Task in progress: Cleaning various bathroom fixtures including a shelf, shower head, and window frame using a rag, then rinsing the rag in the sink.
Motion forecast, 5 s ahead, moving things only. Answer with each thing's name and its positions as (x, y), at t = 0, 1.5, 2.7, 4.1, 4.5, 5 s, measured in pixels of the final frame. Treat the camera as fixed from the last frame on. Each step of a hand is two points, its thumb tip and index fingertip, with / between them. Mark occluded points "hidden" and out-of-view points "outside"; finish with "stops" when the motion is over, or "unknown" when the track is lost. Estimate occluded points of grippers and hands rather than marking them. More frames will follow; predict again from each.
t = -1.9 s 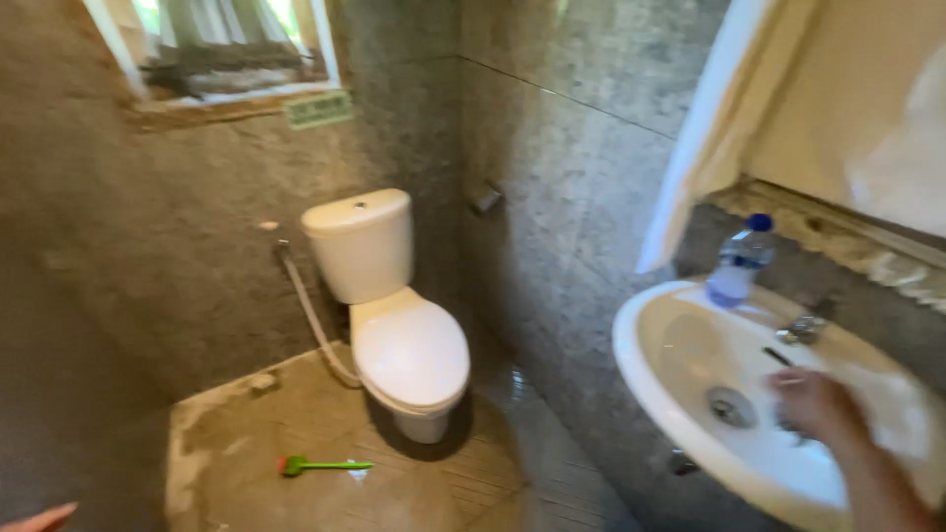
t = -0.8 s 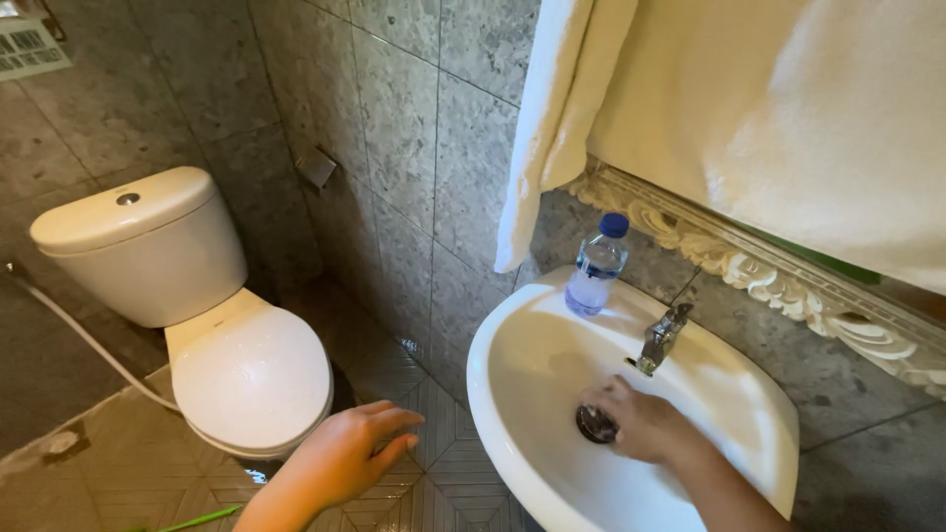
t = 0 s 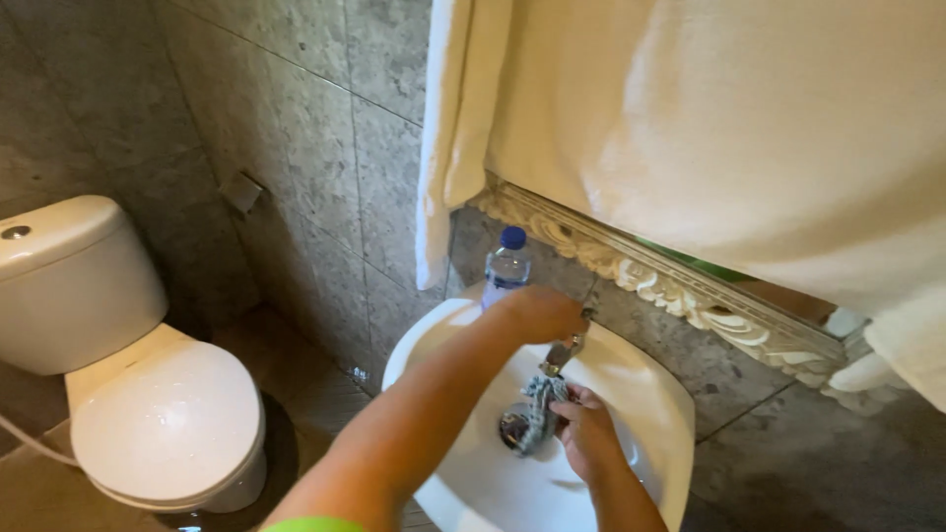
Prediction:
green and white checked rag: (540, 409) (534, 411) (536, 384) (536, 386) (502, 377) (522, 414)
chrome faucet lever: (585, 315) (599, 326) (599, 326) (606, 337) (588, 322) (588, 322)
left hand: (565, 343)/(568, 334) (532, 419)/(527, 388) (521, 374)/(516, 368) (508, 364)/(534, 378) (485, 357)/(491, 360) (477, 408)/(484, 388)
right hand: (558, 402)/(556, 385) (547, 380)/(543, 382) (567, 381)/(559, 382) (604, 357)/(628, 343) (565, 373)/(577, 338) (548, 415)/(545, 390)

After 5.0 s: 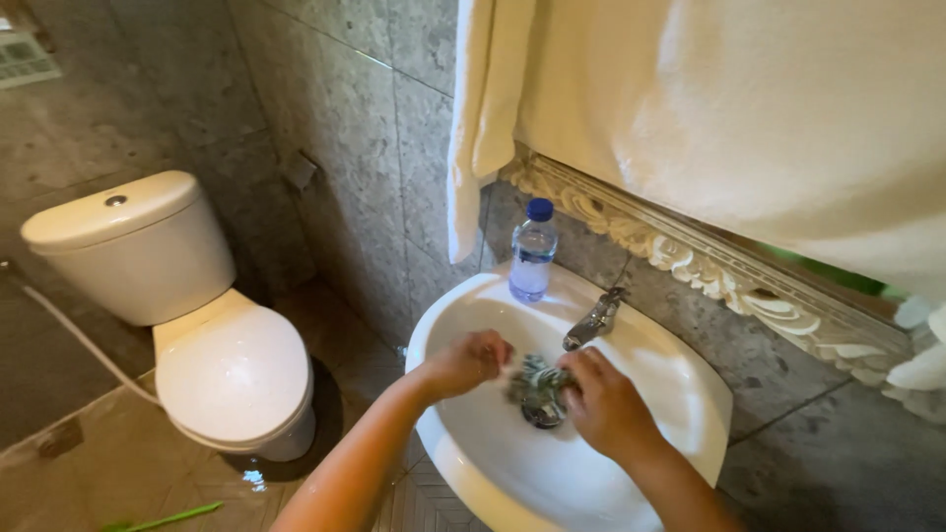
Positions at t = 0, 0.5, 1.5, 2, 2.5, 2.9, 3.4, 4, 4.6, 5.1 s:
green and white checked rag: (538, 384) (531, 345) (357, 384) (270, 403) outside outside outside outside outside outside
left hand: (496, 377)/(505, 358) (550, 375)/(543, 347) (522, 314)/(506, 314) (289, 427)/(251, 392) outside outside outside outside outside outside
right hand: (565, 388)/(563, 362) (551, 354)/(557, 329) (519, 334)/(517, 327) (280, 405)/(269, 379) outside outside outside outside outside outside

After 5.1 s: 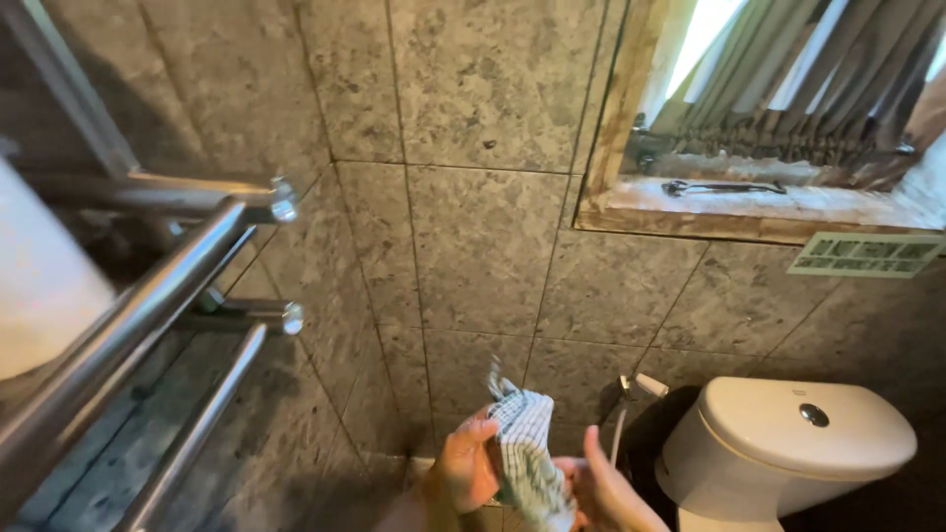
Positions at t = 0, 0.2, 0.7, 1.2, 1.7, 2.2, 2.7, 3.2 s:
green and white checked rag: (528, 451) (541, 447) (635, 361) (664, 273) (664, 248) (634, 86) outside outside
left hand: (492, 415)/(527, 399) (518, 407)/(554, 400) (575, 349)/(572, 350) (616, 267)/(603, 230) (617, 261)/(616, 232) (571, 142)/(577, 97) (556, 130)/(561, 93) (556, 130)/(560, 91)
right hand: (598, 425)/(540, 452) (586, 425)/(542, 428) (690, 345)/(693, 317) (706, 227)/(699, 213) (677, 243)/(650, 236) (644, 108)/(658, 80) outside outside

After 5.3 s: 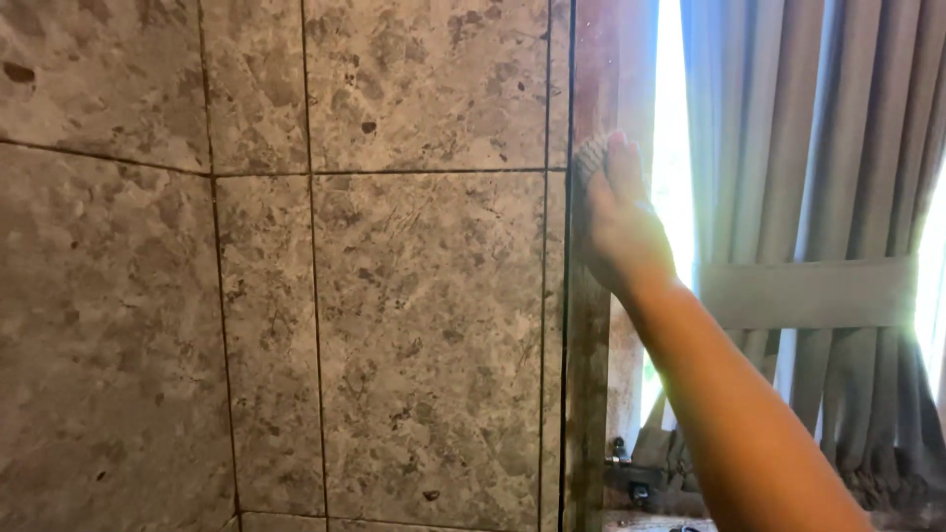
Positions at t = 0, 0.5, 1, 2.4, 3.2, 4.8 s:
green and white checked rag: (594, 166) (559, 345) (552, 402) (558, 497) outside (621, 242)
right hand: (597, 204)/(604, 150) (519, 405)/(550, 326) (516, 468)/(554, 402) outside/(567, 487) outside/(546, 519) (619, 287)/(610, 235)

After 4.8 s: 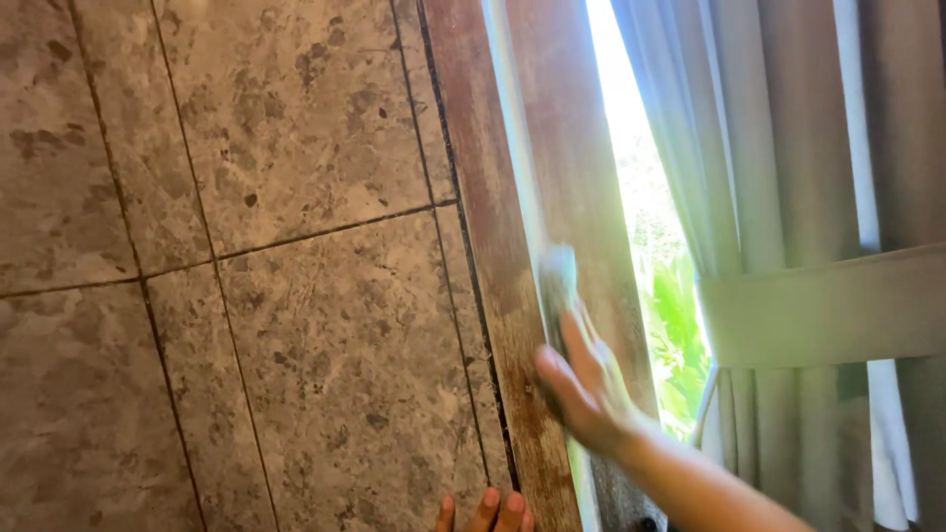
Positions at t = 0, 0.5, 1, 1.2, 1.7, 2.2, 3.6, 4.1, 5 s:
green and white checked rag: (557, 288) (537, 134) (543, 122) (570, 222) (575, 135) (575, 163) (579, 206) (619, 380) (598, 262)
right hand: (550, 352)/(555, 276) (540, 150)/(529, 130) (571, 122)/(544, 125) (581, 247)/(577, 235) (565, 208)/(579, 139) (565, 223)/(575, 160) (594, 279)/(585, 200) outside/(619, 384) (606, 367)/(593, 290)

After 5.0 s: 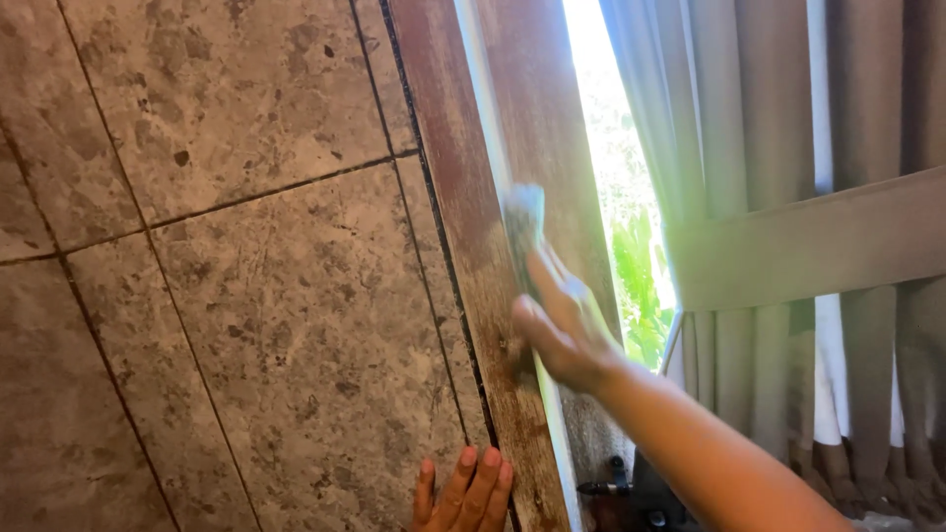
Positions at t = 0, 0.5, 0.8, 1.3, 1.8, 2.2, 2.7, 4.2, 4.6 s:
green and white checked rag: (523, 219) (547, 309) (588, 438) (574, 381) (568, 239) (529, 36) (564, 220) (550, 153) (574, 371)
left hand: (506, 493)/(507, 468) (517, 490)/(509, 443) (548, 512)/(515, 434) (541, 507)/(509, 431) (530, 508)/(506, 435) (527, 476)/(523, 452) (521, 473)/(518, 448) (503, 493)/(507, 448) (497, 492)/(502, 451)
right hand: (528, 311)/(522, 245) (548, 389)/(552, 321) (583, 496)/(587, 438) (575, 410)/(573, 410) (572, 249)/(589, 242) (543, 91)/(508, 57) (565, 270)/(562, 225) (569, 179)/(540, 157) (586, 387)/(562, 346)

